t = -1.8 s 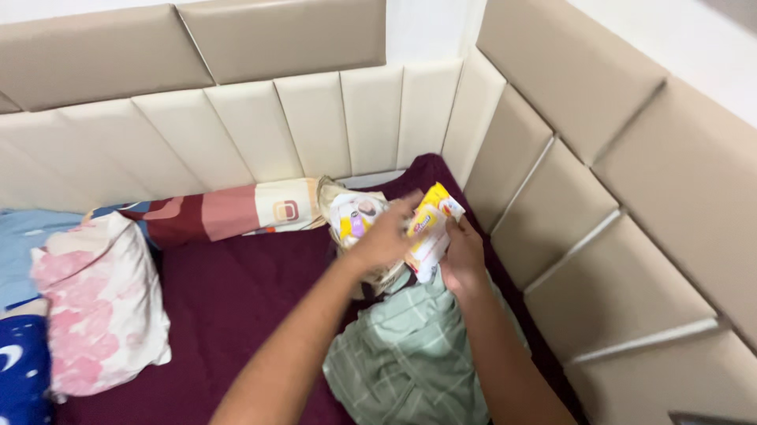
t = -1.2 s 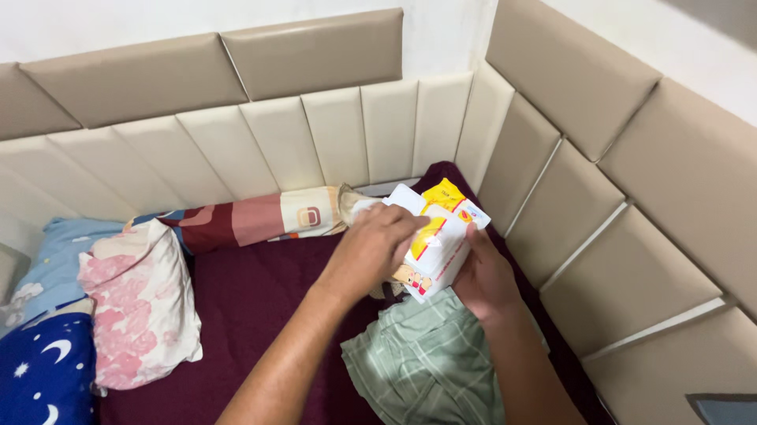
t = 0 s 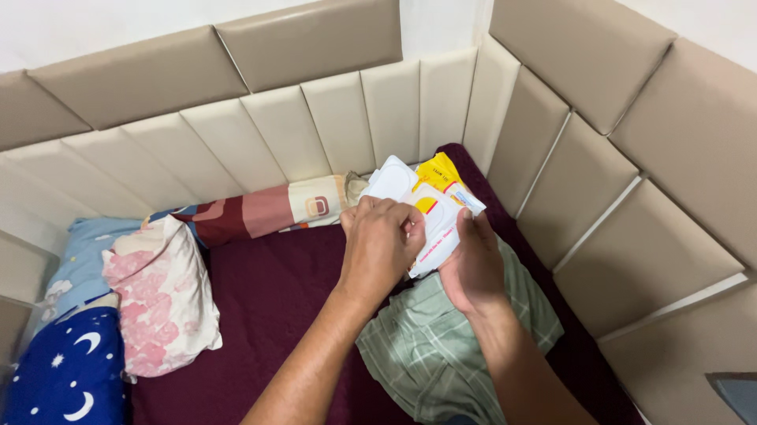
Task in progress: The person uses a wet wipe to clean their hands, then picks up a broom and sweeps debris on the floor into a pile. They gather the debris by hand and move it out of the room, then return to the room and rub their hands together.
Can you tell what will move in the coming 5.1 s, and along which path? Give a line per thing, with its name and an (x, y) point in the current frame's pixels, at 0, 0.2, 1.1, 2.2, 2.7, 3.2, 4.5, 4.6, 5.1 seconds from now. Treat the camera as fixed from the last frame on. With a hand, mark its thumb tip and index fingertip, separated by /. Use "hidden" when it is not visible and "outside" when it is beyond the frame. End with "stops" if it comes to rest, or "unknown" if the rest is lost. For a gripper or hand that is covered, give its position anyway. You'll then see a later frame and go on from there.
yellow and white wet wipes pack: (434, 215) (434, 215) (419, 233) (393, 237) (414, 248) (410, 261) (401, 228) stops
white wet wipe: hidden hidden hidden (295, 211) (316, 294) (361, 267) (256, 352) (284, 345) outside
left hand: (418, 227)/(415, 225) (416, 227)/(411, 224) (400, 234)/(395, 228) (168, 168)/(178, 171) (319, 200)/(330, 211) (356, 237)/(361, 217) (252, 360)/(234, 314) (273, 362)/(260, 301) (465, 417)/(492, 392)
right hand: (467, 212)/(449, 195) (465, 209)/(449, 193) (411, 229)/(411, 207) (393, 242)/(396, 219) (462, 229)/(415, 221) (419, 254)/(418, 233) (261, 348)/(271, 351) (294, 325)/(300, 334) (489, 410)/(483, 408)

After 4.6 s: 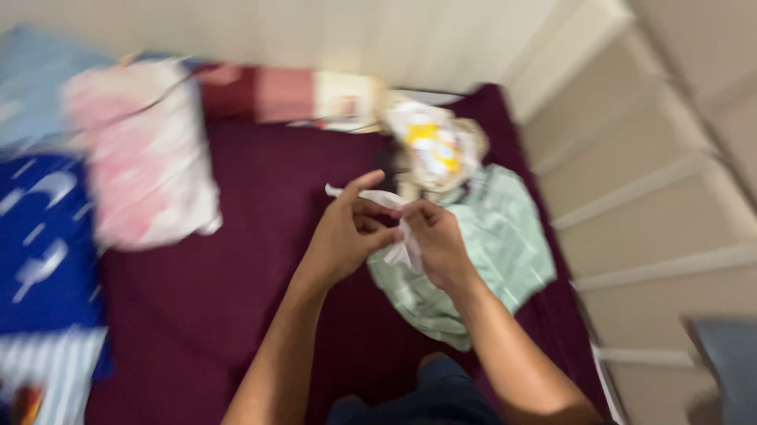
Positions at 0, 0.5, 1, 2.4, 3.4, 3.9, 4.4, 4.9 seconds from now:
white wet wipe: (396, 224) (584, 336) outside outside outside outside outside outside
left hand: (399, 236)/(380, 174) (580, 313)/(603, 297) outside outside outside outside outside outside
right hand: (404, 207)/(402, 218) (593, 311)/(579, 310) outside outside outside outside outside outside

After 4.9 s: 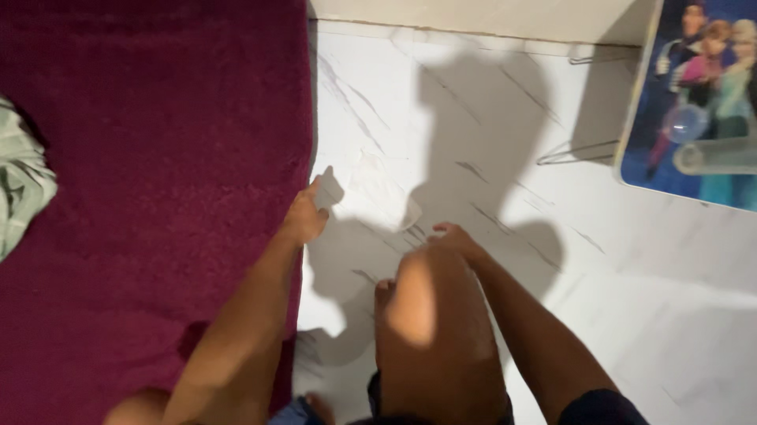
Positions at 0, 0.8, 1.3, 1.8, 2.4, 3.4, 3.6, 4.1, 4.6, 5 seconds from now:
left hand: (323, 213)/(314, 177) (525, 367)/(490, 253) unknown
right hand: (428, 241)/(433, 229) (649, 377)/(597, 340) outside outside outside outside (574, 115)/(524, 142) outside outside unknown

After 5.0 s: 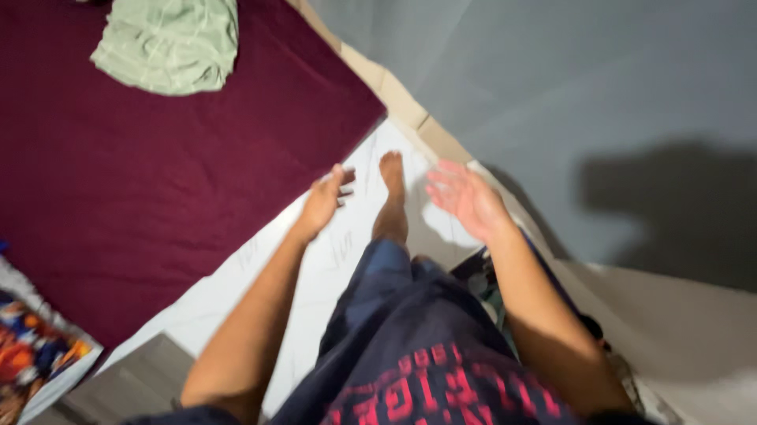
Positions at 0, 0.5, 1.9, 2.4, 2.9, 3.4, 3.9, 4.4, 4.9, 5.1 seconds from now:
left hand: (338, 170)/(353, 173) (357, 172)/(368, 177) (329, 247)/(318, 255) (319, 256)/(324, 253) (252, 336)/(263, 325) (259, 414)/(278, 380) (368, 377)/(381, 346) outside/(395, 387) outside outside
right hand: (463, 167)/(440, 164) (454, 171)/(431, 169) (530, 242)/(508, 238) (444, 176)/(420, 176) (414, 279)/(394, 269) (436, 314)/(411, 302) (527, 303)/(498, 291) (479, 324)/(452, 312) (482, 404)/(458, 389) (525, 414)/(499, 396)

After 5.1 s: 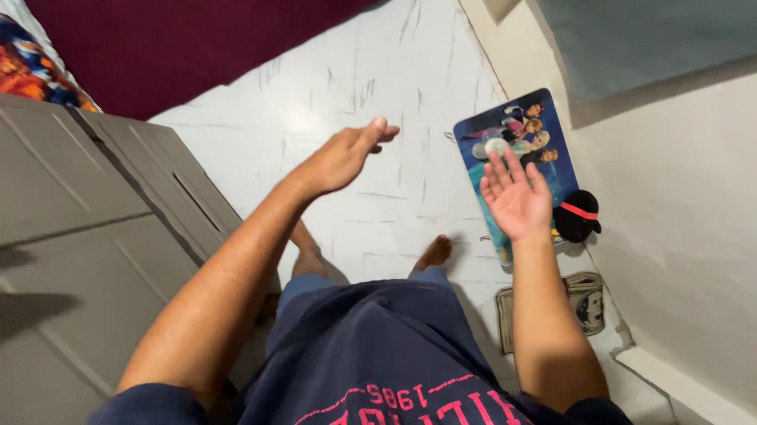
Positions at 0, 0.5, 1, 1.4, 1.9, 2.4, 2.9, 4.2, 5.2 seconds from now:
black penguin plush toy: (576, 216) (576, 216) (576, 216) (576, 216) (576, 216) (576, 216) (567, 200) outside outside
small blue Frozen-print folding table: (518, 175) (518, 175) (518, 175) (518, 175) (518, 175) (513, 173) (496, 163) (537, 171) (537, 171)
left hand: (378, 121)/(392, 133) (439, 158)/(441, 142) (436, 199)/(442, 190) (491, 204)/(488, 205) (565, 243)/(553, 245) (505, 240)/(487, 229) (499, 236)/(474, 227) outside outside
right hand: (530, 163)/(506, 150) (591, 195)/(566, 188) (606, 177)/(581, 171) (618, 233)/(593, 222) (616, 278)/(595, 266) (598, 237)/(587, 244) (568, 206)/(571, 203) outside outside

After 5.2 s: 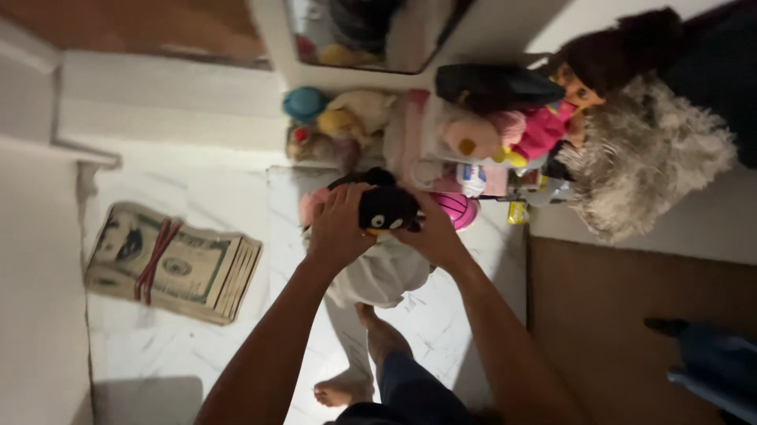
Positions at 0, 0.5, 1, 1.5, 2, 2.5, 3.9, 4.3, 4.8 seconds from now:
black penguin plush toy: (384, 213) (465, 110) (495, 74) (496, 73) (503, 81) (494, 86) hidden hidden hidden
pink plush toy: (475, 135) (475, 135) (475, 135) (494, 135) (515, 114) (505, 109) hidden hidden hidden
black pouch: (497, 86) (497, 77) (528, 34) (522, 49) (522, 49) (522, 49) hidden hidden hidden
left hand: (373, 231)/(367, 186) (422, 153)/(423, 108) (452, 98)/(466, 63) (463, 96)/(461, 60) (477, 121)/(463, 46) (467, 108)/(458, 53) outside outside outside
right hand: (395, 233)/(403, 190) (525, 79)/(528, 72) (555, 61)/(561, 36) (510, 146)/(528, 120) (541, 120)/(561, 103) (496, 126)/(534, 96) outside outside outside

